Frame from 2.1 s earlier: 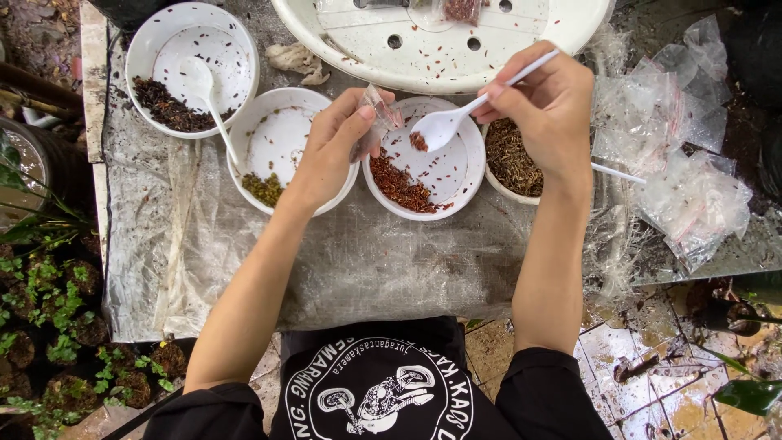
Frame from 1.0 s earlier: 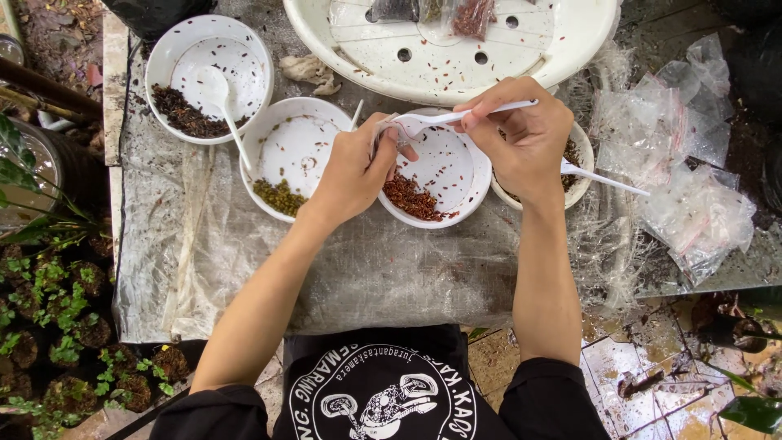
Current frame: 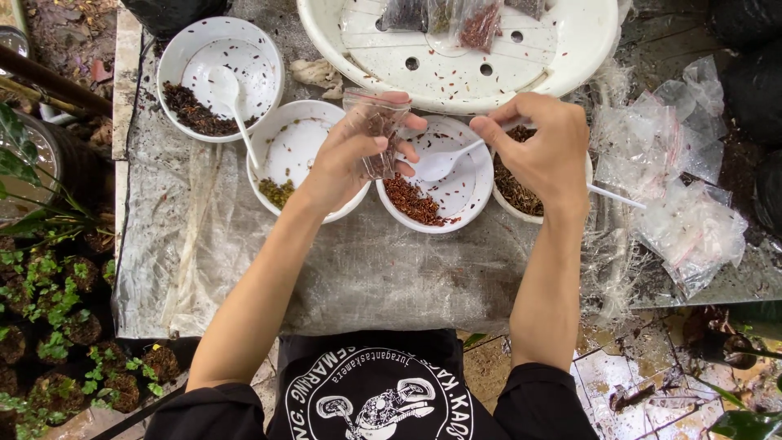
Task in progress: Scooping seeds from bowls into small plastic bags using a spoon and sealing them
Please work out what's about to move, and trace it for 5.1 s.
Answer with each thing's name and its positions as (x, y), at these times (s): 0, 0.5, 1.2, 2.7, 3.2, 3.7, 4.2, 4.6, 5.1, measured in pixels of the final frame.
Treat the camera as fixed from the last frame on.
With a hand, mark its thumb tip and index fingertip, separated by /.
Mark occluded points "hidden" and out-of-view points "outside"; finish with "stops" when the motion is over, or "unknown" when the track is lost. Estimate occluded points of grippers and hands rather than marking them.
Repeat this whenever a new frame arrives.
small zip bag of red seeds: (375, 131) (401, 151) (410, 145) (416, 125) (415, 134) (412, 141) (416, 139) (432, 130) (483, 19)
left hand: (383, 148)/(406, 100) (412, 179)/(440, 129) (360, 123)/(380, 82) (387, 116)/(389, 114) (400, 123)/(401, 107) (410, 136)/(415, 131) (404, 129)/(415, 122) (395, 126)/(400, 119) (380, 118)/(381, 96)
right hand: (473, 120)/(493, 125) (426, 141)/(430, 140) (431, 129)/(440, 127) (455, 108)/(459, 109) (426, 123)/(430, 120) (424, 133)/(425, 130) (431, 121)/(432, 121) (456, 99)/(446, 99) outside

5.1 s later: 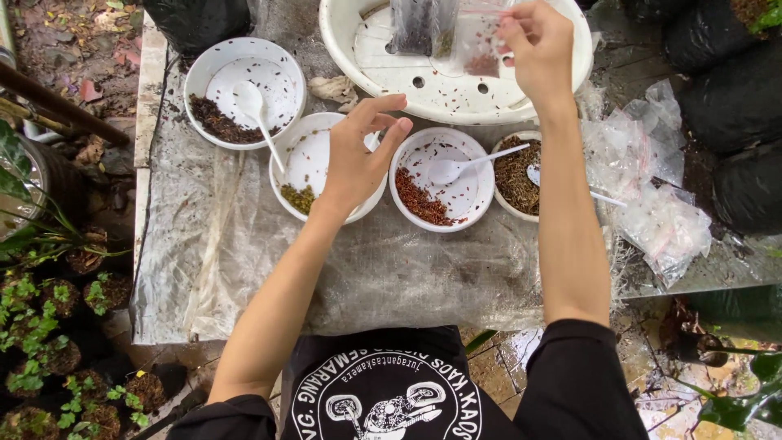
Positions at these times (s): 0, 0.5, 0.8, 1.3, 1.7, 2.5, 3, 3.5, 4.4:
small clear zip bag: hidden hidden (618, 144) (619, 135) (662, 118) (276, 64) (272, 68) (329, 73) (406, 100)
crumpled beige cloth: (332, 89) (332, 89) (332, 89) (332, 89) (332, 89) (332, 89) (319, 83) (435, 68) (401, 108)
left hand: (406, 121)/(405, 102) (421, 114)/(417, 105) (436, 124)/(420, 124) (423, 125)/(415, 111) (417, 122)/(410, 103) (264, 58)/(265, 63) (256, 60)/(258, 60) (338, 76)/(307, 53) (384, 115)/(409, 119)
right hand: (510, 21)/(505, 19) (551, 60)/(580, 38) (631, 137)/(649, 133) (638, 152)/(640, 149) (678, 89)/(678, 91) (363, 84)/(355, 68) (339, 87)/(347, 89) (437, 83)/(450, 89) (405, 128)/(405, 102)

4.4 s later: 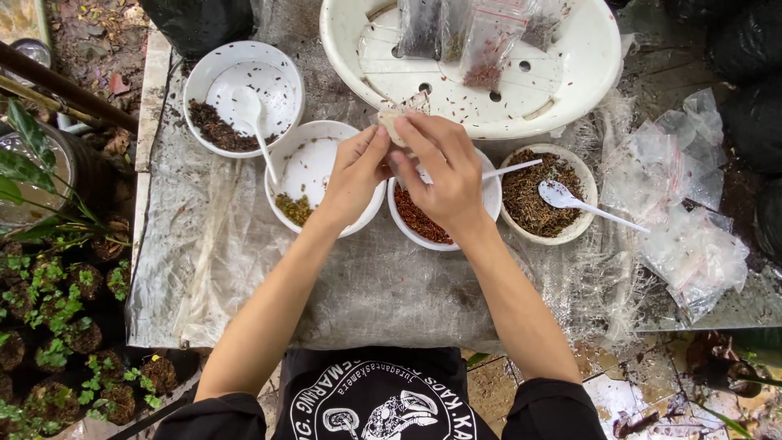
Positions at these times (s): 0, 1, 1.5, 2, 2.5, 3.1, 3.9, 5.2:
small clear zip bag: (407, 112) (374, 109) (384, 140) (393, 145) (395, 166) (375, 123) (322, 97) (347, 102)
crumpled beige cloth: (395, 125) (388, 158) (434, 116) (417, 122) (395, 123) (377, 163) (389, 146) hidden
left hand: (382, 128)/(409, 132) (343, 100)/(372, 84) (368, 116)/(374, 103) (374, 119)/(401, 106) (383, 124)/(416, 110) (339, 105)/(366, 80) (281, 80)/(301, 48) (349, 96)/(365, 93)
right hand: (399, 147)/(398, 120) (407, 156)/(393, 150) (440, 129)/(434, 109) (426, 133)/(431, 107) (411, 137)/(399, 118) (390, 170)/(380, 162) (391, 155)/(397, 151) (395, 138)/(407, 97)

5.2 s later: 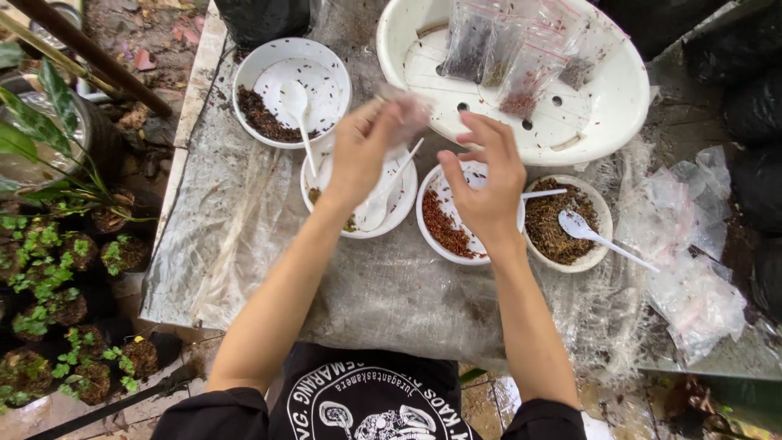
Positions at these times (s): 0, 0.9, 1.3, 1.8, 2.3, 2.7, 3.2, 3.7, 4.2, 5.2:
small clear zip bag: (401, 114) (446, 163) (455, 166) (450, 164) (458, 167) (456, 169) (450, 171) (445, 173) (458, 176) (567, 197)
white plastic spoon: (602, 241) (602, 241) (602, 241) (602, 241) (602, 241) (602, 241) (602, 241) (602, 241) (602, 241) (621, 209)
left hand: (406, 108)/(419, 108) (454, 170)/(474, 146) (461, 165)/(473, 143) (470, 179)/(468, 143) (470, 180)/(474, 144) (461, 181)/(473, 137) (470, 188)/(473, 141) (465, 182)/(470, 146) (475, 184)/(480, 161) (581, 205)/(585, 179)
right hand: (443, 153)/(461, 117) (454, 165)/(461, 161) (454, 177)/(458, 172) (466, 178)/(463, 177) (466, 178)/(468, 175) (470, 177)/(471, 177) (469, 190)/(467, 183) (465, 194)/(459, 174) (592, 209)/(604, 190) (643, 210)/(649, 203)

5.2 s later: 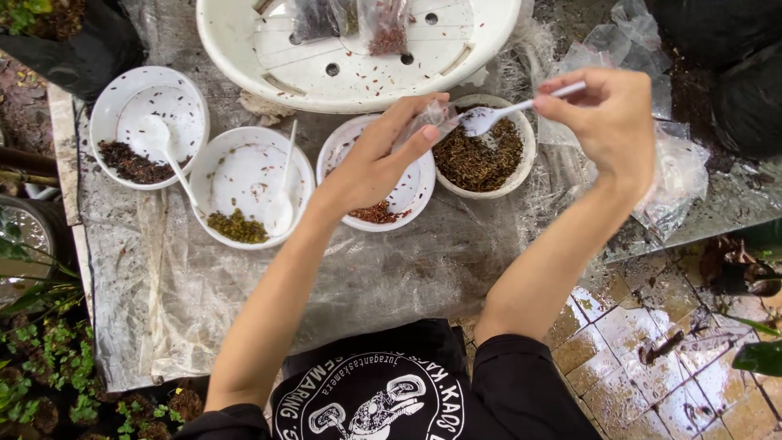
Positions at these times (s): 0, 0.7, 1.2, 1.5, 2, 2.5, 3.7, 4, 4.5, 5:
small clear zip bag: (428, 123) (420, 136) (422, 137) (420, 137) (414, 136) (414, 132) (432, 136) (433, 138) (434, 138) (432, 143)
white plastic spoon: (516, 108) (517, 91) (542, 79) (523, 68) (465, 90) (467, 92) (536, 101) (522, 109) (542, 78) (470, 95)
left hand: (435, 128)/(447, 95) (437, 140)/(429, 112) (438, 142)/(429, 117) (438, 140)/(428, 114) (422, 131)/(423, 130) (423, 129)/(423, 125) (437, 137)/(434, 122) (440, 139)/(436, 122) (440, 139)/(435, 126) (437, 138)/(433, 128)
right hand: (539, 99)/(542, 89) (528, 81)/(537, 70) (557, 66)/(569, 46) (543, 49)/(562, 24) (478, 87)/(483, 71) (480, 87)/(484, 72) (542, 84)/(546, 74) (526, 95)/(533, 85) (555, 57)/(566, 50) (462, 111)/(477, 83)

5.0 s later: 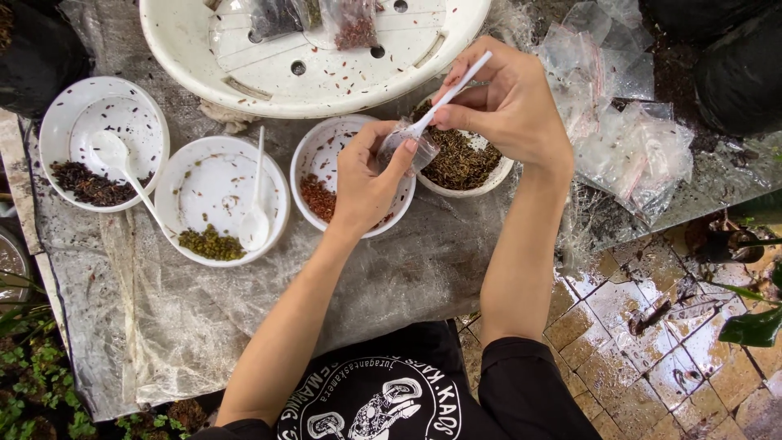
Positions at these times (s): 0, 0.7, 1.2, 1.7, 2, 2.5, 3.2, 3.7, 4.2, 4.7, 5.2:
small clear zip bag: (407, 148) (407, 141) (407, 135) (406, 135) (406, 135) (402, 131) (402, 131) (395, 135) (392, 129) stops
white plastic spoon: (440, 104) (463, 87) (505, 78) (510, 72) (498, 78) (496, 88) (518, 62) (442, 91) (496, 66) (505, 72) (486, 92)
left hand: (411, 142)/(407, 131) (406, 143)/(407, 121) (409, 136)/(408, 125) (407, 135)/(403, 124) (408, 135)/(403, 124) (404, 131)/(399, 120) (403, 132)/(402, 117) (398, 131)/(398, 126) (394, 127)/(393, 118) stops
right hand: (435, 115)/(448, 84) (468, 87)/(479, 57) (513, 65)/(512, 49) (524, 59)/(532, 42) (513, 65)/(515, 54) (511, 74)/(511, 66) (537, 43)/(538, 28) (448, 84)/(445, 79) (520, 50)/(521, 38) (522, 54)/(518, 46) (496, 73)/(491, 63)

